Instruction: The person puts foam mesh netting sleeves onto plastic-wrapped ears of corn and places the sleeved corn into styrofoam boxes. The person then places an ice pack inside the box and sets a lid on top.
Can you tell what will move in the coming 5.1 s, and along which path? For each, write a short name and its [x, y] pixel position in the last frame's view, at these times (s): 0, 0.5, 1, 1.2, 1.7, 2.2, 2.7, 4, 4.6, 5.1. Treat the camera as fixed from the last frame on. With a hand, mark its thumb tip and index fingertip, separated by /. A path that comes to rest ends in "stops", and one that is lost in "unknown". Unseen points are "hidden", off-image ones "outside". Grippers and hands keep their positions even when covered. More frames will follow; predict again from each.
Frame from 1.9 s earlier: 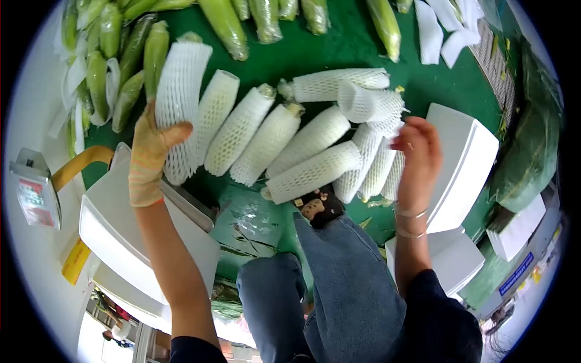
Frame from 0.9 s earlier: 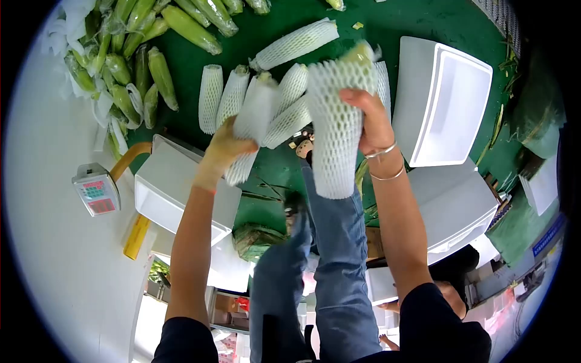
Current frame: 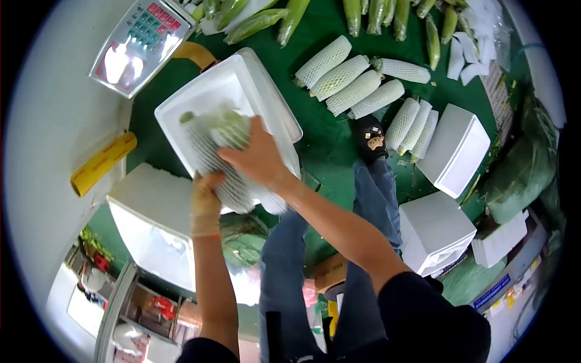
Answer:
corn in white foam net: [211, 159] [214, 126] [214, 126] [214, 126] [214, 126] hidden hidden hidden hidden hidden
corn in white foam net: [231, 150] [230, 117] [230, 117] [230, 117] [230, 117] hidden hidden hidden hidden hidden
corn in white foam net: [323, 61] [323, 61] [324, 63] [314, 55] [272, 114] [198, 138] stops
corn in white foam net: [340, 77] [340, 77] [340, 77] [340, 77] [306, 104] [218, 127] stops
corn in white foam net: [353, 93] [353, 93] [353, 89] [346, 89] [347, 130] [239, 118] stops
corn in white foam net: [402, 70] [402, 70] [402, 70] [402, 70] [402, 70] [402, 70] [396, 58] [242, 202] [235, 184] [235, 185]
left hand: [218, 176]/[219, 160] [272, 156]/[255, 137] [331, 68]/[315, 56] [329, 58]/[318, 56] [285, 141]/[286, 122] [203, 137]/[176, 128] [290, 183]/[275, 168] [200, 229]/[198, 221] [259, 266]/[262, 262] [294, 276]/[292, 267]
right hand: [226, 151]/[251, 123] [346, 131]/[351, 114] [346, 82]/[365, 94] [350, 82]/[360, 86] [330, 159]/[338, 115] [243, 152]/[240, 118] [407, 68]/[407, 51] [273, 215]/[264, 181] [318, 244]/[313, 231] [254, 193]/[252, 185]

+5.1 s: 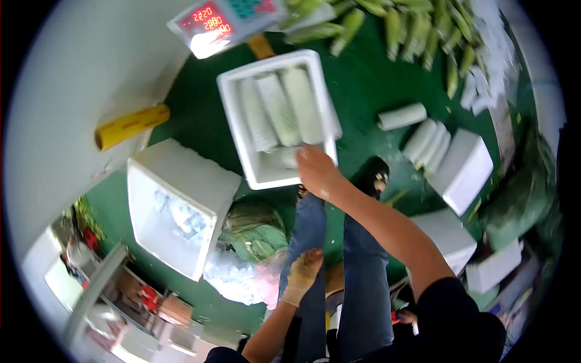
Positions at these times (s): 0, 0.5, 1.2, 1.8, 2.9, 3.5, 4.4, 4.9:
corn in white foam net: [290, 158] [388, 160] [401, 110] stops
corn in white foam net: [438, 152] [438, 152] [422, 143] [412, 183] [282, 159] [297, 154] hidden hidden
ice pack: hidden hidden hidden hidden hidden hidden [178, 203] [281, 155]
left hand: [321, 261]/[319, 252] [390, 185]/[379, 179] [405, 98]/[389, 76] [409, 201]/[405, 178] [284, 252]/[284, 245] [293, 158]/[294, 159] [186, 207]/[169, 209] [275, 175]/[270, 135]
right hand: [305, 169]/[303, 162] [394, 197]/[398, 177] [418, 143]/[420, 150] [434, 202]/[436, 184] [321, 192]/[319, 180] [306, 149]/[306, 146] [282, 180]/[283, 177] [317, 226]/[319, 224]

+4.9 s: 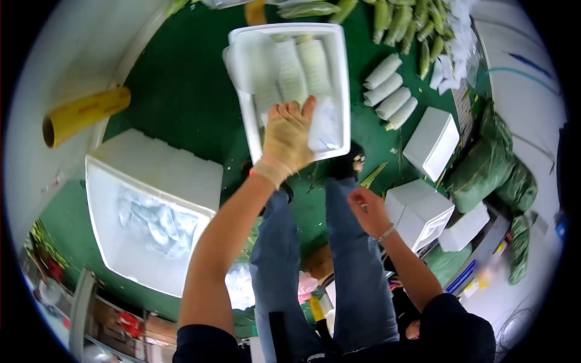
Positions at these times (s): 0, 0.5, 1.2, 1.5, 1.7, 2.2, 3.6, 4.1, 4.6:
white styrofoam box: [290, 91] [284, 90] [440, 246] [441, 240] stops
white styrofoam box: [431, 142] [431, 142] [431, 142] [431, 142] [431, 142] [423, 149] [343, 105] stops
ice pack: [318, 127] [442, 255] stops
left hand: [307, 151]/[304, 104] [248, 118]/[242, 115] [454, 245]/[449, 240] [454, 244]/[455, 231] [423, 225]/[420, 217] [333, 228]/[329, 224] [397, 276]/[383, 273] [412, 307]/[402, 297] [416, 303]/[406, 292]
right hand: [353, 201]/[354, 199] [332, 135]/[344, 129] [423, 279]/[422, 277] [429, 271]/[432, 272] [443, 240]/[450, 236] [409, 176]/[419, 173] [344, 336]/[340, 332] [342, 333]/[336, 330] [355, 334]/[349, 329]

